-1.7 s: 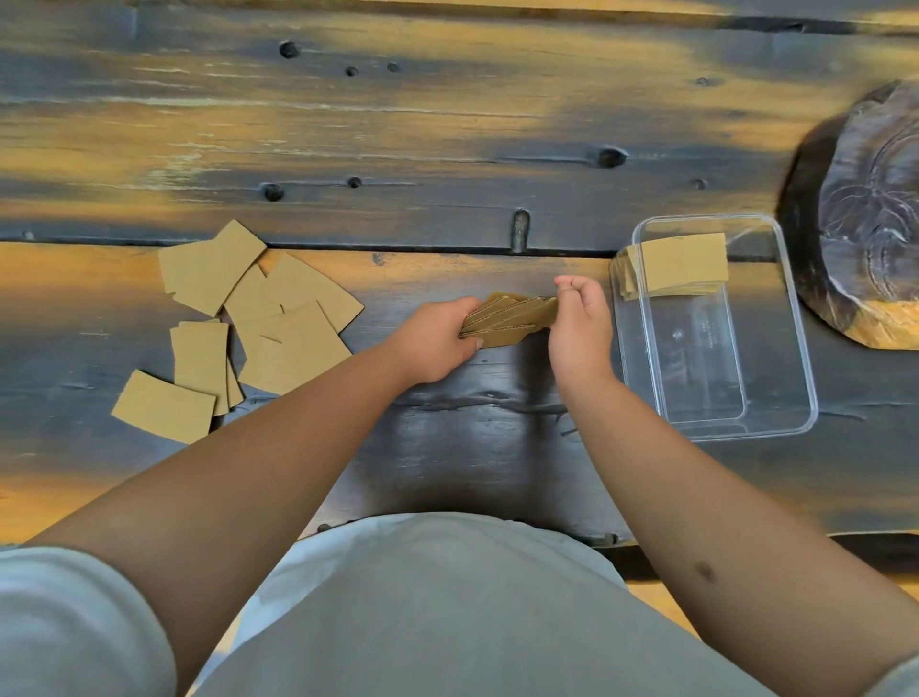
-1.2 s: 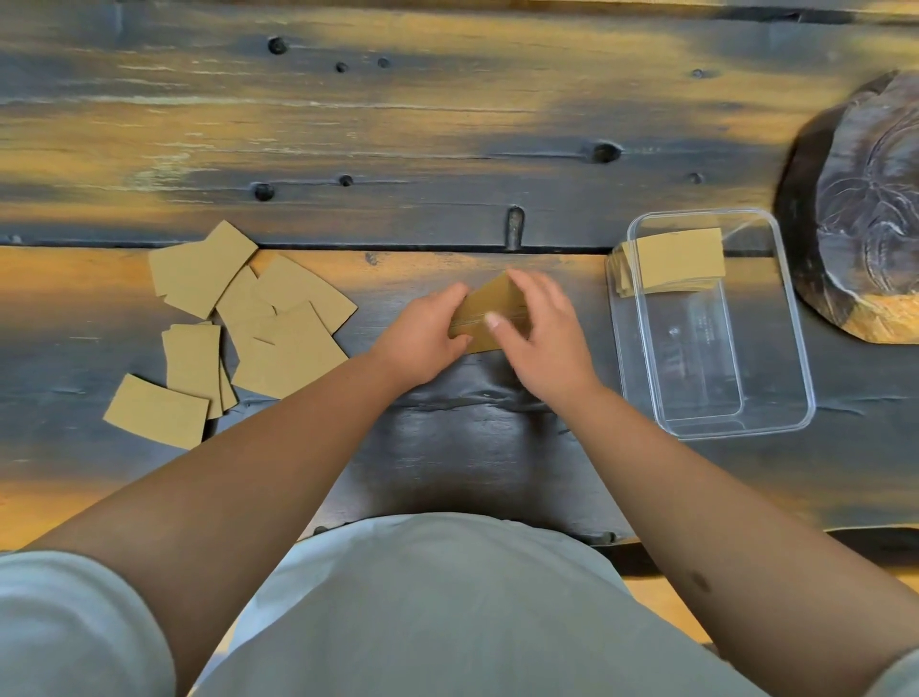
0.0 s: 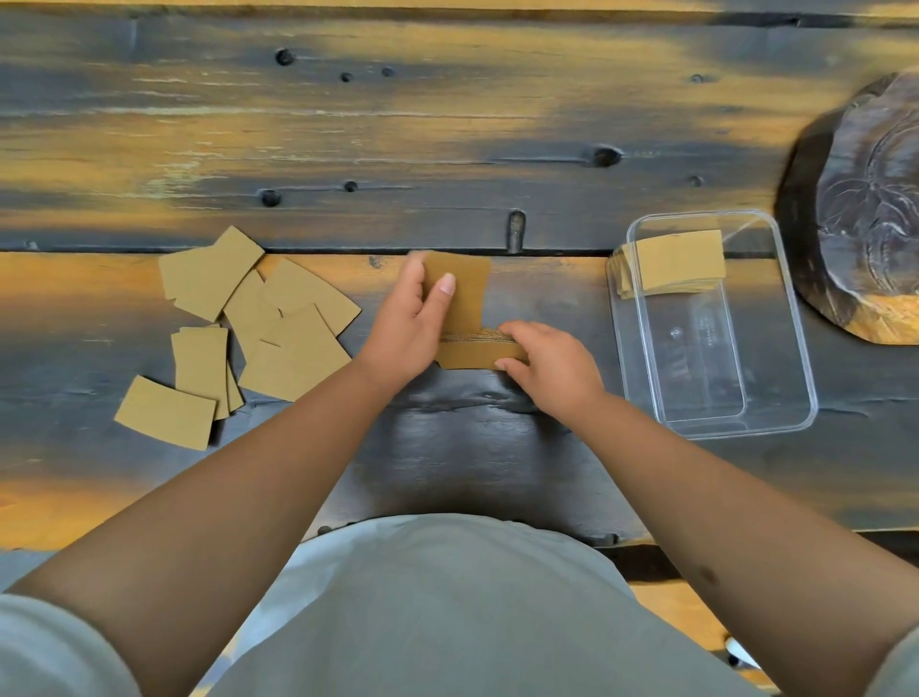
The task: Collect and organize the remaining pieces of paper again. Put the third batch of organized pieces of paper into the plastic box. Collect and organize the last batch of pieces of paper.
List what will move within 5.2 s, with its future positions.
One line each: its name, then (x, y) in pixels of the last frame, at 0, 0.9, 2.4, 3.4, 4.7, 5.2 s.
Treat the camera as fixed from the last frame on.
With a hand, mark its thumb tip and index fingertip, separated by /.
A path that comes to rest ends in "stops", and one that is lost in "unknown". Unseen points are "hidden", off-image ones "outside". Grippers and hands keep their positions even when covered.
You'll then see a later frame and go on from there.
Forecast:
stack of brown paper pieces: (474, 338) (483, 352) (595, 348) (667, 320) stops
brown paper piece: (165, 412) (165, 412) (165, 412) (165, 412) (165, 412) (117, 406)
left hand: (450, 276)/(453, 283) (468, 348)/(438, 333) (588, 368)/(561, 364) (633, 445)/(665, 398) (416, 437)/(434, 365) (222, 455)/(203, 384)
right hand: (499, 358)/(496, 330) (522, 370)/(496, 338) (613, 342)/(631, 314) (677, 315)/(674, 321) (752, 301)/(769, 299) (287, 386)/(307, 286)

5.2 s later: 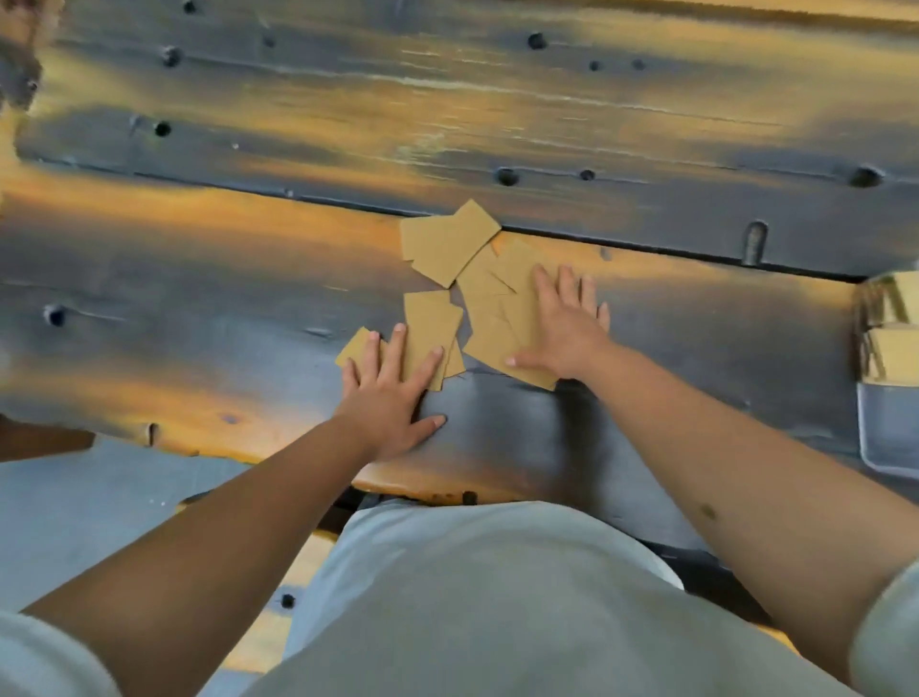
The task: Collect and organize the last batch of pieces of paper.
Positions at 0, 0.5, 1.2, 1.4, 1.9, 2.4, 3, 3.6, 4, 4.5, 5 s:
bunch of brown paper pieces: (495, 316) (473, 345) (492, 342) (508, 349) (518, 350) (546, 340) (644, 361) (676, 379) (664, 376) (649, 382) (672, 381)
brown paper piece: (359, 352) (359, 351) (392, 326) stops
left hand: (445, 415)/(438, 345) (429, 440)/(442, 369) (489, 454)/(490, 365) (484, 446)/(495, 372) (474, 415)/(476, 352) (522, 412)/(528, 357) (664, 357)/(687, 241) (664, 378)/(691, 348) (636, 375)/(637, 329) (630, 391)/(636, 351) (653, 386)/(656, 370)
right hand: (505, 360)/(538, 268) (483, 355)/(524, 330) (500, 364)/(535, 360) (497, 369)/(530, 359) (508, 367)/(564, 358) (528, 366)/(563, 359) (663, 377)/(678, 338) (699, 407)/(709, 360) (718, 399)/(716, 363) (693, 399)/(687, 362) (712, 387)/(704, 370)

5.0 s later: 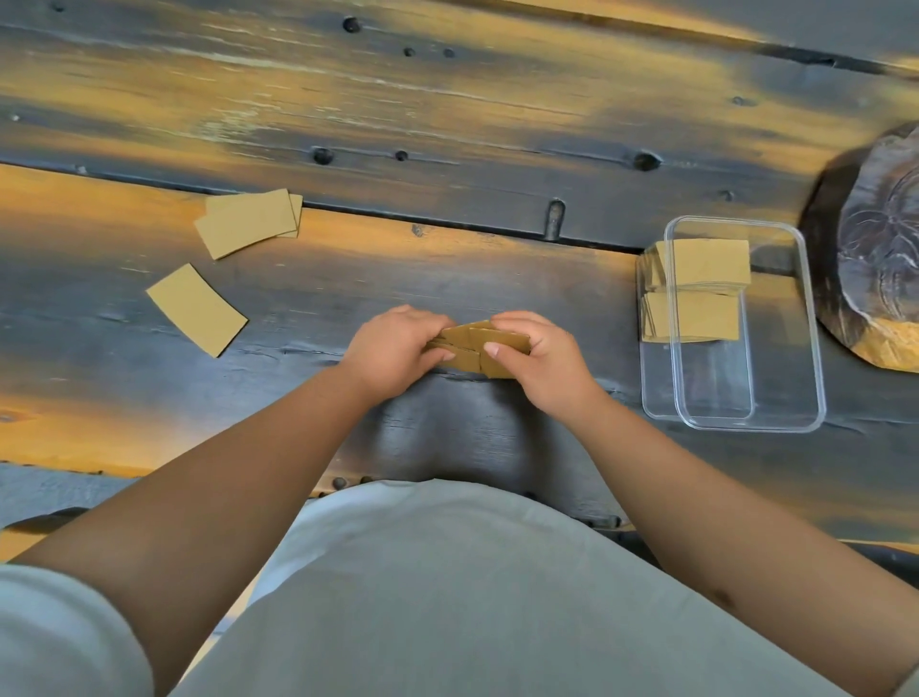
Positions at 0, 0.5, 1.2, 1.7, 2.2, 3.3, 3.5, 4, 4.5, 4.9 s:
bunch of brown paper pieces: (474, 348) (476, 350) (455, 346) (461, 346) (457, 346) (450, 341) (456, 335) (452, 342) (454, 348) (523, 321)
left hand: (449, 352)/(453, 337) (450, 349)/(452, 334) (445, 357)/(453, 292) (445, 353)/(442, 334) (443, 356)/(439, 332) (450, 356)/(425, 331) (434, 344)/(415, 330) (437, 349)/(427, 327) (443, 357)/(430, 339) (495, 346)/(485, 331)
right hand: (490, 347)/(481, 331) (577, 301)/(607, 282) (451, 316)/(485, 299) (493, 347)/(486, 339) (486, 328)/(475, 320) (452, 360)/(464, 338) (469, 351)/(489, 330) (468, 361)/(477, 341) (470, 359)/(479, 341) (530, 335)/(571, 277)

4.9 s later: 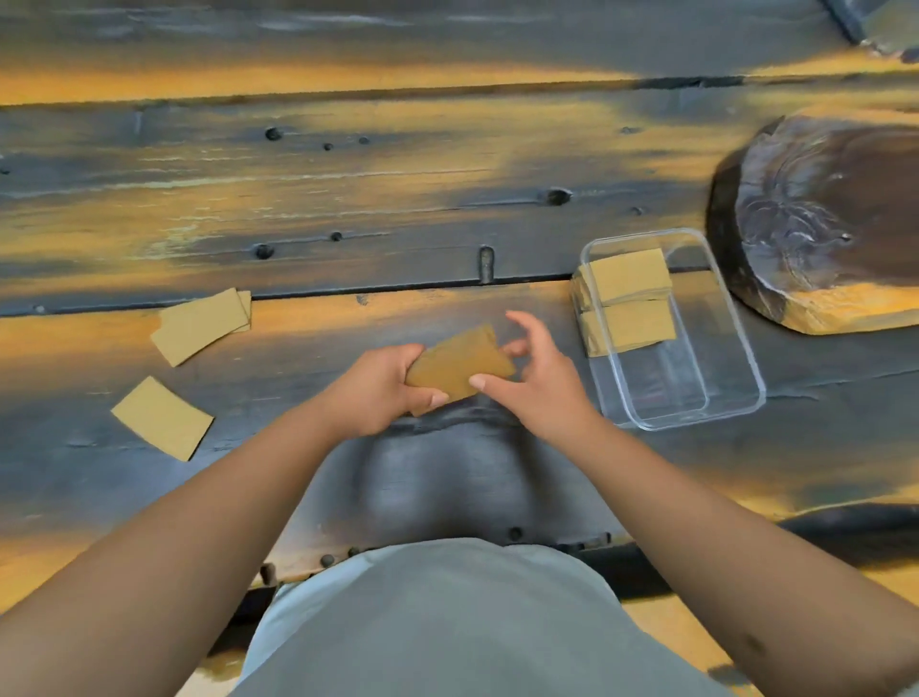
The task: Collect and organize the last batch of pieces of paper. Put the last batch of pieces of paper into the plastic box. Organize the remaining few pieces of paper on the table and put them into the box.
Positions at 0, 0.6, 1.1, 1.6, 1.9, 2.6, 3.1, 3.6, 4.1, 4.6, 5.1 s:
bunch of brown paper pieces: (458, 368) (695, 336) (627, 319) (625, 322) (631, 318) hidden hidden (632, 321) stops
small stack of brown paper pieces: (201, 325) (201, 325) (201, 325) (201, 325) (201, 325) (201, 325) (198, 339) (279, 346) (230, 425) (215, 428) (236, 396)
brown paper piece: (162, 417) (162, 417) (162, 417) (162, 417) (162, 417) (154, 409) (195, 421) (229, 424) (245, 443) hidden hidden
left hand: (445, 394)/(432, 383) (651, 371)/(625, 338) (602, 447)/(645, 404) (588, 454)/(630, 393) (575, 463)/(618, 410) (206, 461)/(179, 400) (158, 464)/(163, 419) (186, 443)/(183, 390) (209, 450)/(202, 378) (200, 424)/(177, 414) (203, 399)/(193, 397)
right hand: (471, 379)/(500, 317) (721, 332)/(722, 338) (640, 309)/(641, 321) (683, 306)/(646, 317) (688, 295)/(641, 289) (254, 351)/(273, 294) (209, 340)/(205, 313) (273, 341)/(285, 321) (227, 439)/(232, 385) (235, 431)/(230, 411) (244, 401)/(258, 372)

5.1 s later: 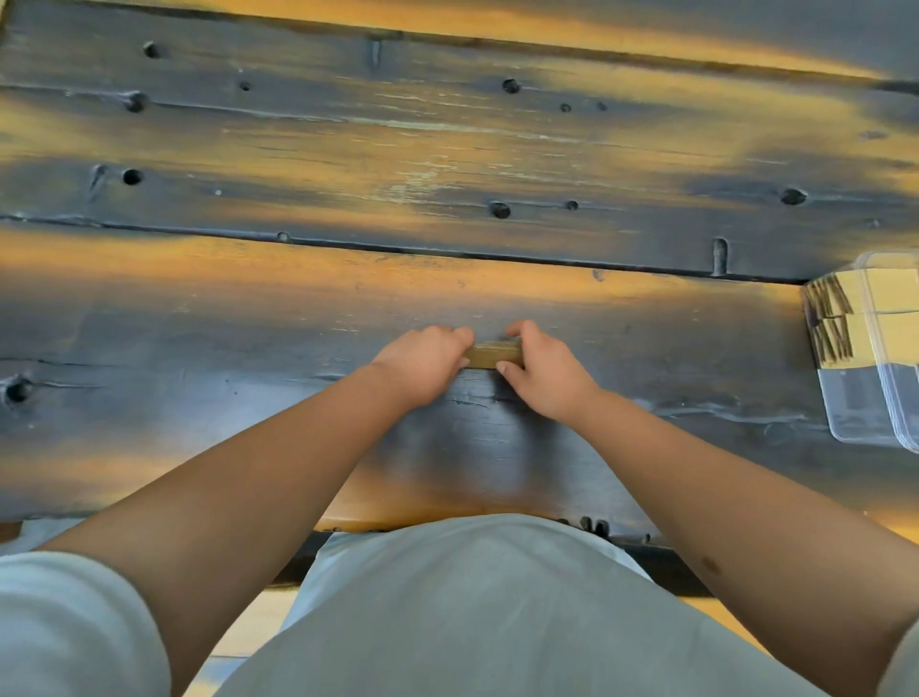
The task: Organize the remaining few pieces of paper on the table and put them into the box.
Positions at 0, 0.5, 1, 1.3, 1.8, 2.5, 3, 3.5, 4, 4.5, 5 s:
small stack of brown paper pieces: (491, 355) (518, 362) (563, 373) (719, 391) outside (834, 383) (849, 392) stops
clear plastic box: (866, 352) (866, 352) (866, 352) (866, 352) (866, 352) (866, 352) (848, 338) (829, 339) (825, 341) (836, 346) (825, 351)
left hand: (465, 354)/(454, 350) (499, 364)/(484, 359) (562, 384)/(546, 379) (751, 413)/(732, 399) outside (878, 484)/(918, 432) outside/(898, 435) (896, 421)/(879, 425) (876, 404)/(864, 408) outside/(916, 422) (915, 465)/outside
right hand: (501, 361)/(510, 334) (515, 379)/(556, 331) (597, 374)/(598, 341) (803, 398)/(801, 394) outside outside outside outside/(914, 333) outside/(913, 329) outside/(912, 291) outside

